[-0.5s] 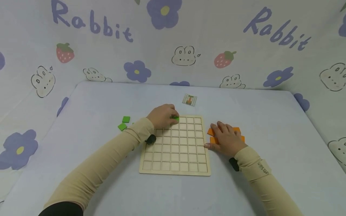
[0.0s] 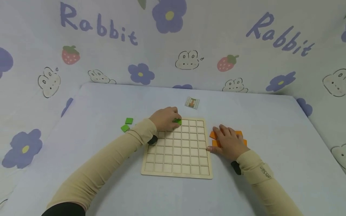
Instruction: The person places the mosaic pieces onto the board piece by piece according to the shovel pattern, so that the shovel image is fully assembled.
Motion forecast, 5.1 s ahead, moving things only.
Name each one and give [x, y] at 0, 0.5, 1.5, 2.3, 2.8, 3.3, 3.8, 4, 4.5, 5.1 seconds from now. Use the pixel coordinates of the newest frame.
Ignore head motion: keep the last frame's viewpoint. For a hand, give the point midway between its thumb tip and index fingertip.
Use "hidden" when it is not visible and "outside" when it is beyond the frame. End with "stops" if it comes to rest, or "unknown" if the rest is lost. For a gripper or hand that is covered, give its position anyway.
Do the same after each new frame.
green square tile: [125, 128] [125, 128] [126, 127] [126, 128] [126, 128] [128, 124] [145, 117] [152, 115] [165, 115] [181, 118]
left hand: [183, 121] [165, 113] [133, 124] [135, 128] [135, 128] [137, 122] [151, 116] [158, 115] [171, 115] [185, 117]

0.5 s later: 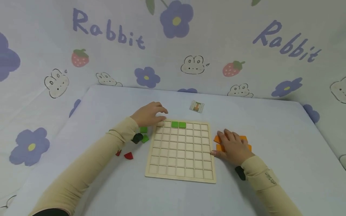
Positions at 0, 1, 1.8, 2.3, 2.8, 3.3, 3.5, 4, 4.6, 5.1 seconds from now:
green square tile: [131, 129] [131, 129] [131, 130] [131, 130] [133, 126] [150, 119] [157, 117] [170, 118] [185, 121] [188, 127]
left hand: [170, 116] [138, 126] [139, 130] [139, 130] [142, 124] [156, 119] [163, 117] [175, 117] [190, 120] [193, 125]

